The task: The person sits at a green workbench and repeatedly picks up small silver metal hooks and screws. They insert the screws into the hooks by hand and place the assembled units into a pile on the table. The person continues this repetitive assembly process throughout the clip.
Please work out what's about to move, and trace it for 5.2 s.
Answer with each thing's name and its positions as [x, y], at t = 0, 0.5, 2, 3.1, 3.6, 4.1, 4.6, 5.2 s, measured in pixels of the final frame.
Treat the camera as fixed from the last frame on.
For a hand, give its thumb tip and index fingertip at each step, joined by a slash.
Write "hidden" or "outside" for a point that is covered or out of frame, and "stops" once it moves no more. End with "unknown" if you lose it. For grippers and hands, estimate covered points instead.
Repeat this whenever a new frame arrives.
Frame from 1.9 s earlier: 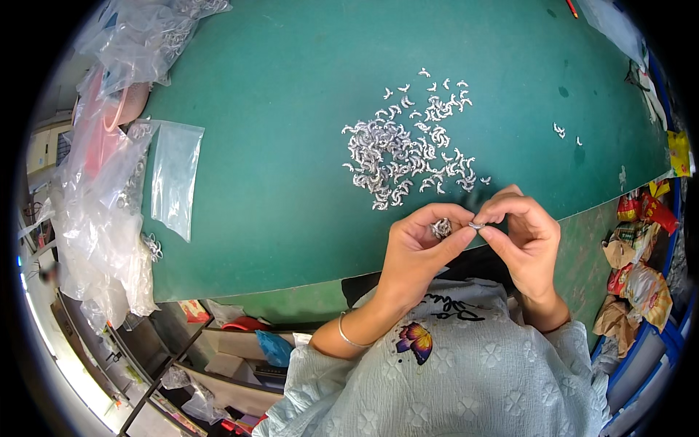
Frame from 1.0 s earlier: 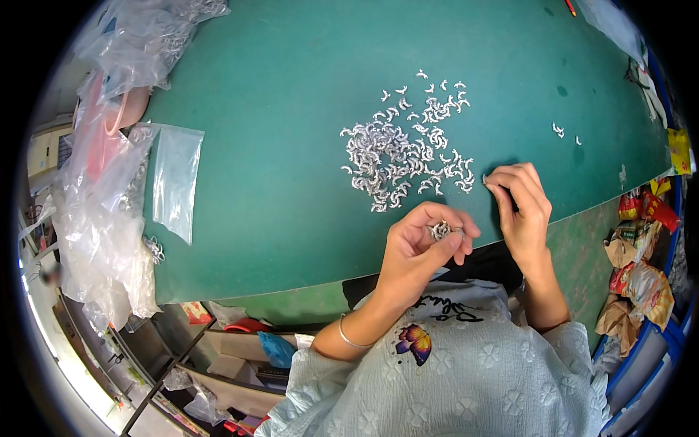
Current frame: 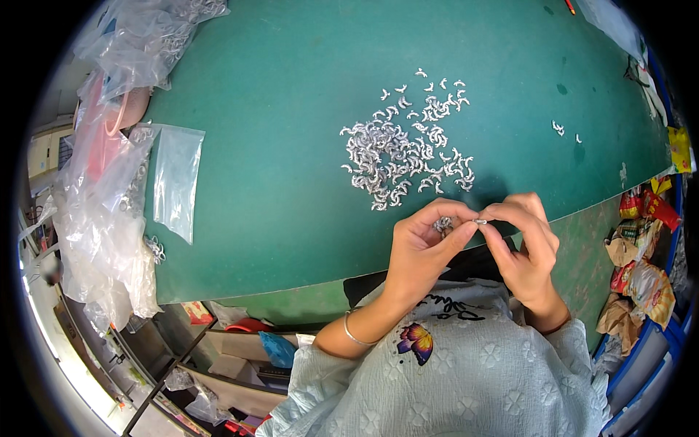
handful of small silver hooks: [442, 225] [459, 238] [445, 226] [435, 222] [433, 222] [438, 241] [419, 218] [433, 223]
small silver hook: hidden hidden hidden hidden [439, 139] [443, 148] [451, 207] [453, 216]
left hand: [472, 228]/[472, 211] [459, 221]/[467, 222] [439, 208]/[463, 189] [448, 218]/[460, 211] [444, 220]/[457, 211] [438, 215]/[452, 206] [447, 219]/[446, 194] [448, 224]/[450, 215]
right hand: [485, 225]/[492, 212] [494, 190]/[495, 176] [472, 101]/[463, 85] [478, 168]/[474, 142] [458, 150]/[450, 139] [452, 156]/[448, 141] [456, 204]/[451, 181] [490, 143]/[484, 124]

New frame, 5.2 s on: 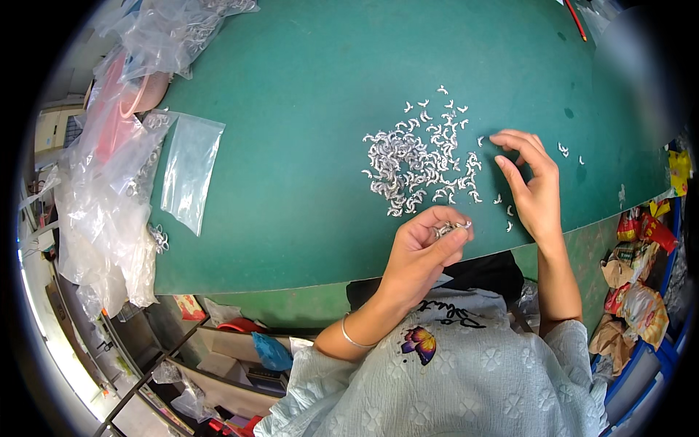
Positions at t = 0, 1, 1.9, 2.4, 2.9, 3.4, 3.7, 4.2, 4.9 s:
handful of small silver hooks: [446, 231] [445, 228] [448, 234] [451, 237] [451, 243] [448, 236] [444, 235] [456, 238] [460, 247]
small silver hook: [498, 200] [498, 200] [501, 198] [484, 234] [489, 239] [572, 153] stops
small silver hook: [509, 226] [509, 226] [509, 226] [509, 226] [509, 226] [509, 226] [509, 226] [497, 229] [490, 246]
left hand: [460, 232]/[462, 224] [466, 229]/[468, 212] [453, 220]/[466, 214] [478, 243]/[480, 226] [478, 246]/[481, 234] [471, 238]/[472, 222] [467, 237]/[470, 222] [480, 243]/[483, 227] [483, 249]/[488, 236]
right hand: [500, 161]/[497, 142] [537, 185]/[539, 181] [496, 205]/[500, 194] [487, 237]/[495, 223] [489, 243]/[498, 232] [577, 158]/[581, 153] [518, 221]/[528, 204] [502, 235]/[508, 222] [496, 250]/[510, 231]

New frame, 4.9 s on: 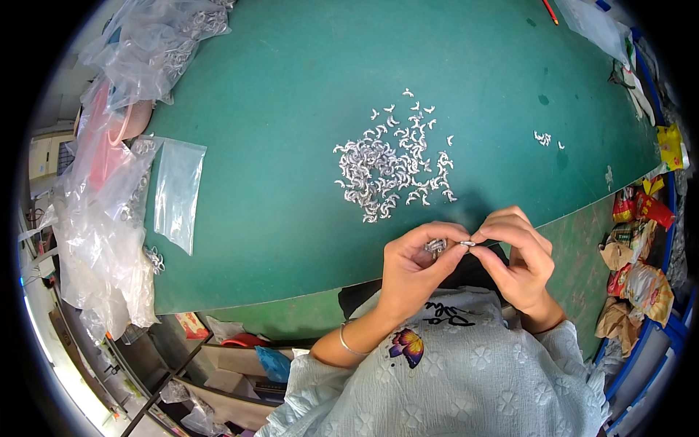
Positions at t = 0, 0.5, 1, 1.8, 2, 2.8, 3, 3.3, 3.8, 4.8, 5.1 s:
handful of small silver hooks: [436, 247] [435, 248] [427, 230] [422, 173] [436, 227] [409, 233] [408, 229] [421, 234] [422, 243] [412, 229] [417, 228]
small silver hook: [467, 244] [467, 247] [452, 220] hidden hidden hidden hidden hidden hidden hidden hidden
small silver hook: [486, 205] [486, 205] [485, 214] [507, 205] [476, 223] hidden hidden hidden hidden hidden hidden
small silver hook: [450, 140] [450, 140] [450, 140] [450, 140] [450, 140] [450, 153] [458, 176] [451, 221] [457, 234] hidden hidden
small silver hook: hidden hidden hidden hidden hidden hidden hidden hidden hidden [458, 176] [449, 218]
left hand: [460, 247]/[464, 234] [460, 253]/[461, 242] [443, 223]/[445, 214] [458, 169]/[457, 155] [471, 235]/[469, 209] [428, 230]/[430, 216] [429, 228]/[429, 212] [447, 230]/[444, 217] [448, 239]/[450, 227] [431, 221]/[441, 210] [446, 229]/[443, 213]
right hand: [473, 247]/[484, 227] [486, 226]/[489, 208] [492, 218]/[491, 207] [508, 197]/[508, 181] [485, 211]/[487, 196] [464, 160]/[459, 150] [461, 184]/[460, 169] [457, 222]/[461, 201] [459, 240]/[470, 218] [462, 185]/[463, 167] [456, 220]/[458, 199]

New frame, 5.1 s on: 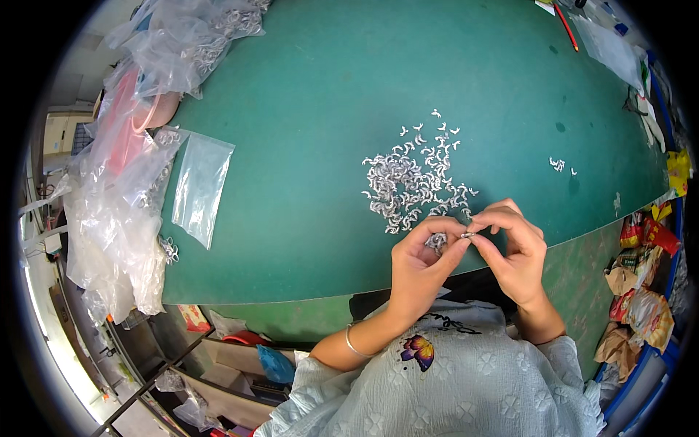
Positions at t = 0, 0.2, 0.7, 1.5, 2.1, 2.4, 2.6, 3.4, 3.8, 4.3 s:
small silver hook: hidden hidden hidden [463, 190] [467, 229] hidden hidden hidden hidden hidden
small silver hook: hidden hidden hidden hidden hidden hidden hidden [468, 216] [473, 216] [470, 239]
left hand: [463, 245]/[461, 229] [460, 244]/[458, 238] [453, 243]/[462, 236] [447, 233]/[456, 225] [461, 236]/[456, 221] [449, 233]/[455, 233] [449, 236]/[456, 229] [441, 229]/[448, 222] [445, 232]/[450, 220] [461, 241]/[463, 233]
right hand: [473, 237]/[477, 218] [477, 233]/[483, 215] [481, 198]/[482, 184] [472, 195]/[469, 181] [473, 229]/[478, 216] [475, 202]/[474, 187] [471, 199]/[469, 186] [476, 220]/[480, 195] [479, 223]/[481, 206] [477, 241]/[484, 221]

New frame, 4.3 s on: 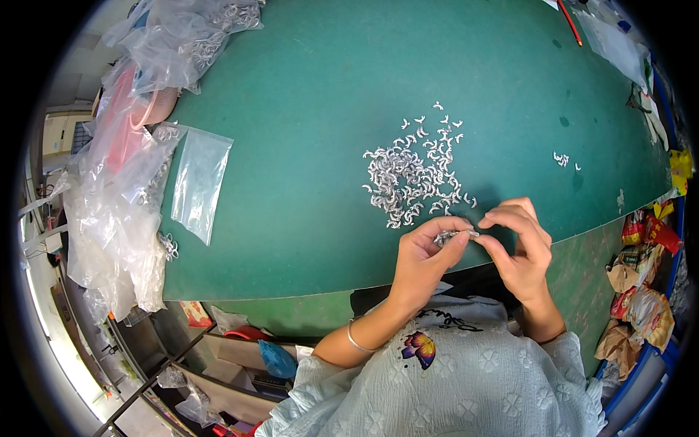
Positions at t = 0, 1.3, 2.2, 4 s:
right hand: [480, 237]/[488, 216] [485, 207]/[489, 192] [478, 220]/[482, 202] [470, 239]/[474, 212]

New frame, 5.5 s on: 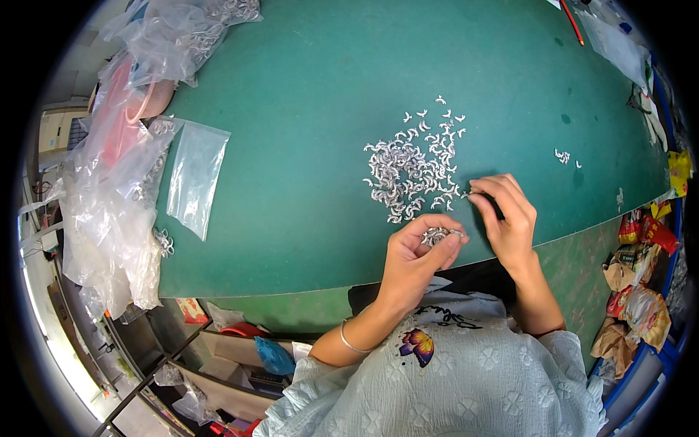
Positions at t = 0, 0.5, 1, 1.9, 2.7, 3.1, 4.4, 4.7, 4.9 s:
handful of small silver hooks: [435, 236] [428, 232] [425, 230] [433, 240] [422, 241] [394, 247] [377, 249] [393, 249] [392, 249]
small silver hook: [464, 194] [473, 194] [467, 196] [465, 232] hidden hidden hidden hidden hidden
small silver hook: hidden hidden hidden hidden hidden hidden [438, 200] [430, 226] [431, 228]
left hand: [452, 238]/[455, 227] [444, 230]/[451, 221] [442, 226]/[449, 218] [460, 241]/[458, 223] [414, 221]/[425, 225] [376, 224]/[399, 210] [398, 231]/[409, 219] [425, 237]/[423, 222] [425, 237]/[424, 225]
right hand: [474, 197]/[475, 185] [477, 200]/[480, 186] [473, 202]/[475, 188] [469, 224]/[473, 201] [428, 206]/[417, 173] [424, 214]/[409, 190] [439, 202]/[438, 186] [438, 227]/[431, 206] [437, 228]/[434, 207]

